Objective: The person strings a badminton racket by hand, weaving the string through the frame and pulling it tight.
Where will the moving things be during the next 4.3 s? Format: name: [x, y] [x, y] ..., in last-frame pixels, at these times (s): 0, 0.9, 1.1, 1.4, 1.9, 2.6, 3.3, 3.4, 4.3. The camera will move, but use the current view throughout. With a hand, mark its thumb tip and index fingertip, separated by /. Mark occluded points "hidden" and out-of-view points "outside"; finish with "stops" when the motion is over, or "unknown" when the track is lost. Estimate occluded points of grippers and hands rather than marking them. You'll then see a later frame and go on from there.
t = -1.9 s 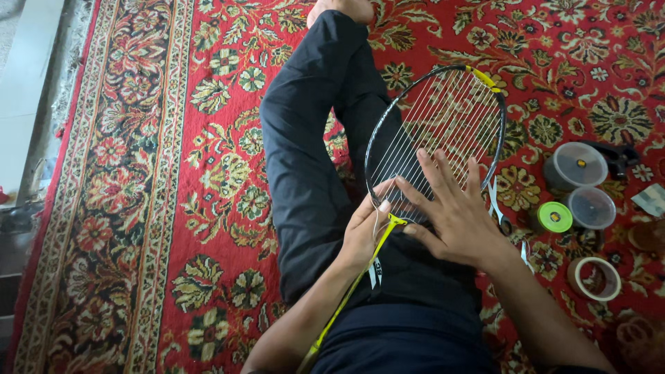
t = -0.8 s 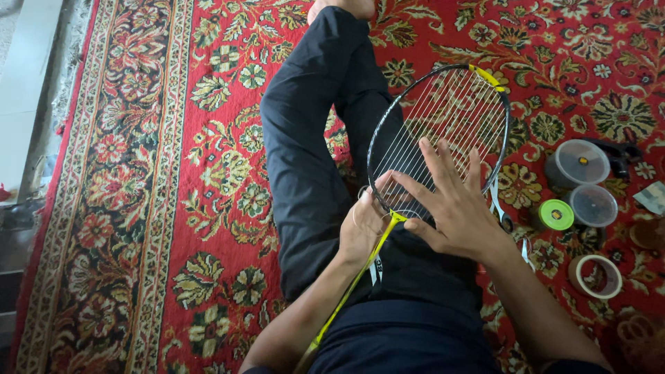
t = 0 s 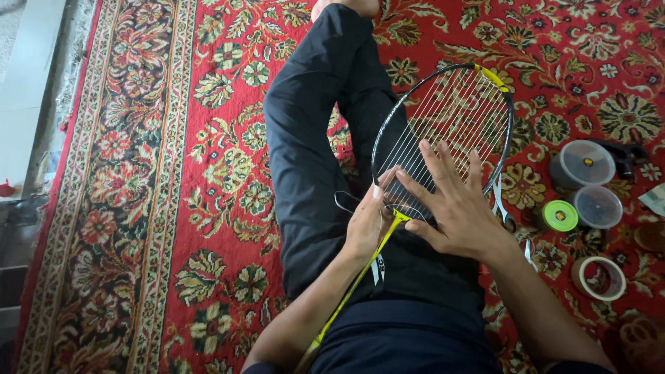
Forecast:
black and yellow badminton racket: [441, 140] [444, 142] [446, 143] [444, 146] [447, 145] [451, 145] stops
white racket string: [348, 202] [345, 197] [393, 181] [405, 191] [398, 200] [395, 197] [395, 206] [399, 189] [398, 184]
left hand: [379, 188]/[393, 166] [386, 193]/[371, 159] [390, 195]/[376, 164] [388, 195]/[380, 167] [385, 195]/[381, 171] [385, 196]/[387, 176] [396, 199]/[395, 179] [394, 198]/[394, 177] [390, 199]/[389, 178]
right hand: [404, 227]/[396, 172] [411, 178]/[404, 158] [397, 177]/[396, 169] [441, 192]/[434, 190] [414, 177]/[427, 153] [402, 182]/[421, 160] [398, 180]/[396, 182] [408, 181]/[409, 189] [407, 176]/[401, 172]

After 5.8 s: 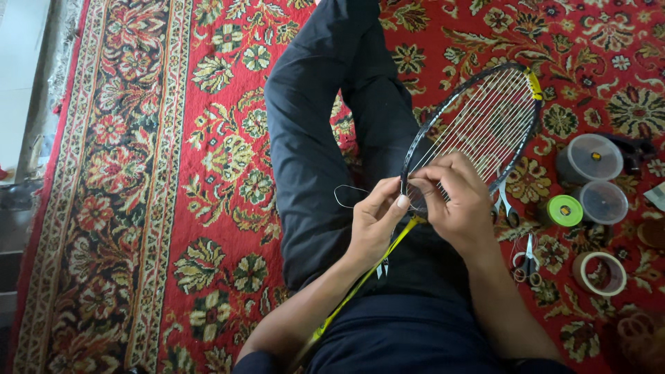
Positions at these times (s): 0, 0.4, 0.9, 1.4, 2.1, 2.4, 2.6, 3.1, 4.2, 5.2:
black and yellow badminton racket: [470, 139] [477, 139] [424, 119] [432, 104] [446, 110] [443, 109] [443, 110] [442, 110] [449, 115] [452, 115]
white racket string: [414, 193] [351, 195] [439, 192] [417, 190] stops
left hand: [406, 200]/[408, 178] [418, 206]/[420, 189] [389, 191]/[394, 196] [397, 188]/[401, 190] [407, 194]/[410, 197] [408, 194]/[410, 195] [407, 194]/[410, 196] [406, 194]/[408, 196] [411, 198]/[413, 199] [416, 203]/[418, 203]
right hand: [412, 175]/[416, 175] [412, 193]/[409, 187] [606, 205]/[597, 188] [470, 201]/[465, 202] [449, 208]/[451, 210] [445, 209]/[446, 208] [449, 208]/[454, 205] [446, 208]/[444, 214] [444, 211]/[454, 210] [457, 204]/[465, 188]

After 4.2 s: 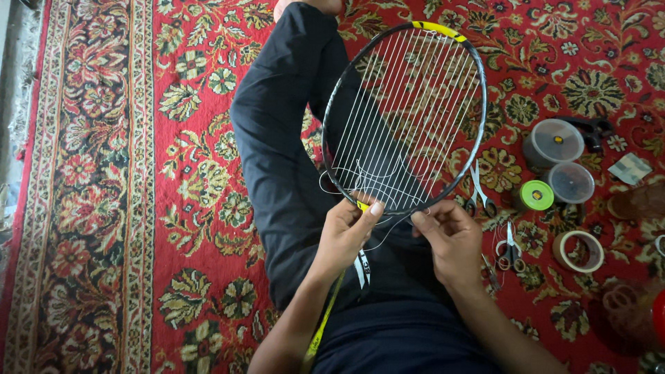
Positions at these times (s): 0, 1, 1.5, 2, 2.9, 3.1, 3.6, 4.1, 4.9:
black and yellow badminton racket: [403, 122] [406, 122] [419, 125] [424, 130] [412, 129] [414, 132] [409, 134] [415, 132] [421, 134]
white racket string: [387, 197] [387, 194] [385, 194] [385, 194] [390, 196] [393, 196] [408, 202] [396, 199] [390, 196]
left hand: [379, 207]/[382, 207] [383, 211]/[386, 210] [395, 218]/[394, 216] [399, 216]/[399, 216] [396, 213]/[398, 187] [396, 216]/[394, 185] [393, 210]/[392, 184] [394, 213]/[396, 189] [386, 205]/[401, 204]
right hand: [414, 215]/[423, 212] [423, 207]/[430, 190] [417, 205]/[432, 193] [419, 206]/[432, 177] [448, 195]/[453, 193] [411, 209]/[416, 204] [486, 210]/[476, 226] [425, 209]/[446, 193] [429, 217]/[416, 209]

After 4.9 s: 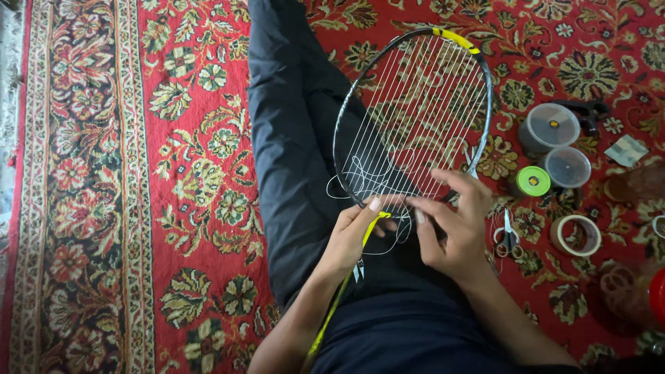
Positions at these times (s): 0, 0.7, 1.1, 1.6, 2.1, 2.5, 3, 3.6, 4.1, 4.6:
black and yellow badminton racket: [412, 125] [410, 126] [401, 125] [399, 123] [403, 127] stops
white racket string: [382, 189] [377, 188] [369, 186] [366, 186] [366, 185] [363, 184] [361, 181] [357, 180] [360, 180] [354, 180]
left hand: [379, 199]/[395, 197] [382, 204]/[390, 199] [377, 201]/[384, 193] [380, 202]/[383, 187] [370, 195]/[380, 186] [371, 198]/[377, 185] [372, 199]/[376, 186] [358, 201]/[367, 187] [356, 199]/[370, 189] [359, 201]/[365, 186]
right hand: [422, 209]/[409, 201] [414, 215]/[396, 198] [407, 223]/[387, 196] [398, 222]/[379, 192] [401, 217]/[378, 190] [396, 221]/[375, 190] [392, 216]/[371, 189] [388, 218]/[366, 188] [391, 221]/[370, 188] [381, 218]/[360, 183]

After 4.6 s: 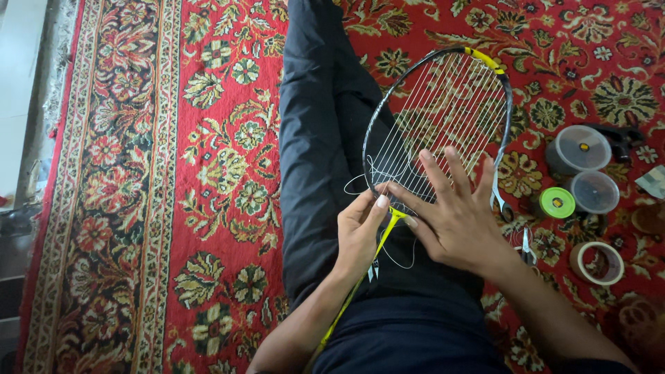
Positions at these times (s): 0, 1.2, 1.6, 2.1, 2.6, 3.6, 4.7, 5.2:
black and yellow badminton racket: [436, 133] [441, 139] [444, 142] [449, 138] [455, 141] [456, 139] [456, 140] [460, 143]
white racket string: [382, 180] [383, 176] [385, 176] [388, 176] [398, 181] stops
left hand: [385, 200]/[391, 187] [386, 200]/[391, 188] [392, 200]/[394, 187] [388, 200]/[392, 186] [377, 199]/[376, 180] [391, 203]/[395, 190] [391, 203]/[390, 182] [395, 205]/[394, 186]
right hand: [405, 219]/[389, 183] [397, 188]/[389, 177] [410, 187]/[413, 185] [424, 185]/[418, 168] [407, 192]/[432, 164] [392, 186]/[389, 178] [396, 184]/[419, 149] [396, 185]/[416, 159]

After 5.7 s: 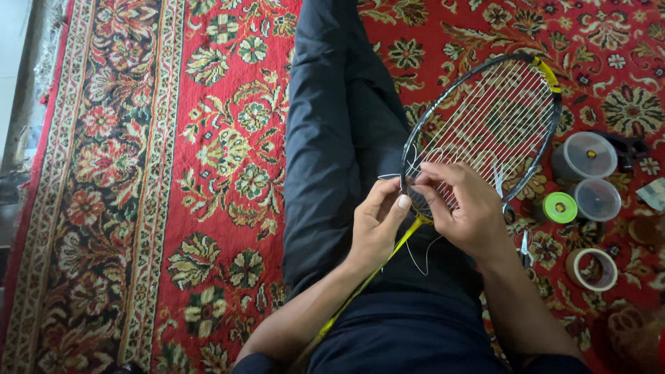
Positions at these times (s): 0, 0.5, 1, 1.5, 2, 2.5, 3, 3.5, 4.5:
white racket string: [412, 170] [412, 185] [416, 171] stops
left hand: [409, 199]/[409, 179] [400, 195]/[400, 173] [398, 190]/[402, 174] [401, 192]/[406, 179] [378, 189]/[404, 178] [408, 199]/[408, 180] [406, 198]/[406, 178] [407, 198]/[406, 176] [413, 199]/[412, 178]
right hand: [415, 182]/[420, 165] [422, 221]/[419, 213] [415, 218]/[409, 217] [416, 213]/[415, 208] [402, 210]/[402, 193] [446, 187]/[434, 178] [423, 182]/[419, 173] [422, 183]/[422, 179] [417, 181]/[418, 180]

